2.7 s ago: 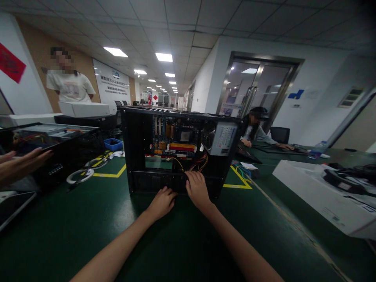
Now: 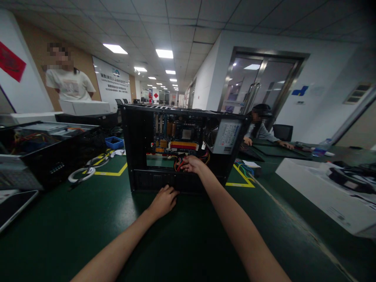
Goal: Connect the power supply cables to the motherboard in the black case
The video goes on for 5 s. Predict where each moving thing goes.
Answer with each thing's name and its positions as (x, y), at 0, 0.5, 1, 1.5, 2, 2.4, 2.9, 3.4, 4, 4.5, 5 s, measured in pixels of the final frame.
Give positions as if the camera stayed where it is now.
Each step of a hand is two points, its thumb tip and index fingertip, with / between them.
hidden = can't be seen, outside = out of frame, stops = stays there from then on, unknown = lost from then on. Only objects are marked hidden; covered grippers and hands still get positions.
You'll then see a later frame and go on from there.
red, yellow and black power cable bundle: (180, 164) (180, 163) (181, 163) (181, 163) (180, 163) (180, 163) (180, 163) (180, 164) (180, 164) (180, 166) (188, 167)
right hand: (183, 160)/(184, 160) (186, 162)/(186, 160) (186, 161)/(185, 159) (186, 160)/(186, 158) (186, 158)/(185, 157) (186, 158)/(186, 157) (186, 158)/(184, 157) (186, 157)/(183, 157) (184, 157)/(184, 157) (179, 161)/(179, 162) (188, 168)/(186, 169)

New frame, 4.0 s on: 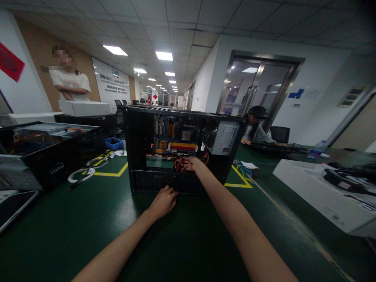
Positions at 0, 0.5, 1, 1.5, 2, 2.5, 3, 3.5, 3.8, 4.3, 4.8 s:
red, yellow and black power cable bundle: (179, 164) (180, 167) (188, 168) (194, 168) (194, 168) (193, 167) (193, 167) (193, 166) (190, 166) (181, 166) (179, 165)
right hand: (184, 158)/(183, 158) (179, 162)/(179, 163) (187, 169)/(186, 170) (181, 217)/(177, 218) (179, 213)/(175, 213) (180, 164)/(178, 164) (176, 176)/(176, 177) (177, 177)/(177, 178) (176, 173)/(177, 173) (180, 160)/(180, 163) (185, 159)/(186, 160)

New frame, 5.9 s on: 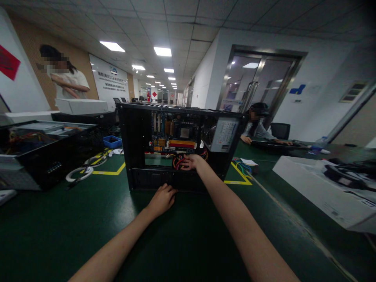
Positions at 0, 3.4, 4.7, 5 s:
red, yellow and black power cable bundle: (178, 162) (178, 162) (187, 165) (189, 165)
right hand: (184, 157)/(184, 157) (183, 156)/(182, 156) (178, 167)/(178, 169) (179, 164)/(178, 166)

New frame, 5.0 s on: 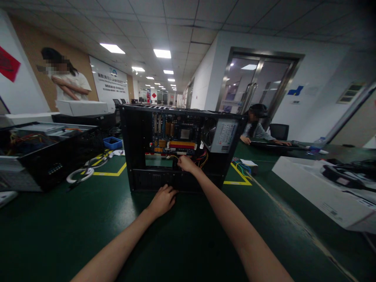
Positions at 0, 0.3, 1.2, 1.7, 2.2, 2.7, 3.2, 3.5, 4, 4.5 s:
red, yellow and black power cable bundle: (189, 166) (190, 166) (193, 166) (193, 166) (193, 164) (192, 165) (186, 165) (181, 165) (178, 163) (178, 163)
right hand: (180, 165)/(178, 167) (179, 166)/(178, 169) (172, 216)/(170, 217) (173, 205)/(169, 206) (177, 167)/(177, 169) (176, 174)/(175, 175) (177, 167)/(180, 169) (181, 159)/(184, 161) (184, 158)/(185, 158) (184, 157)/(185, 157)

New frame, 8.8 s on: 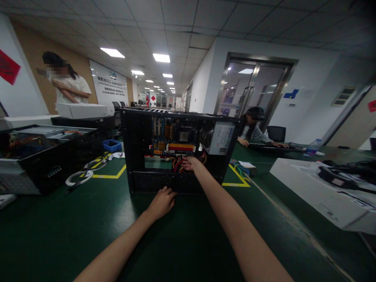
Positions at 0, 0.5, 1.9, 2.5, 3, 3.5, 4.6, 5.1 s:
red, yellow and black power cable bundle: (177, 165) (177, 165) (192, 167) (192, 166) (192, 166) (192, 166) hidden (189, 166)
right hand: (182, 158)/(184, 159) (182, 158)/(183, 160) (192, 176)/(189, 176) (184, 222)/(179, 222) (182, 215)/(176, 215) (181, 167)/(178, 168) unknown

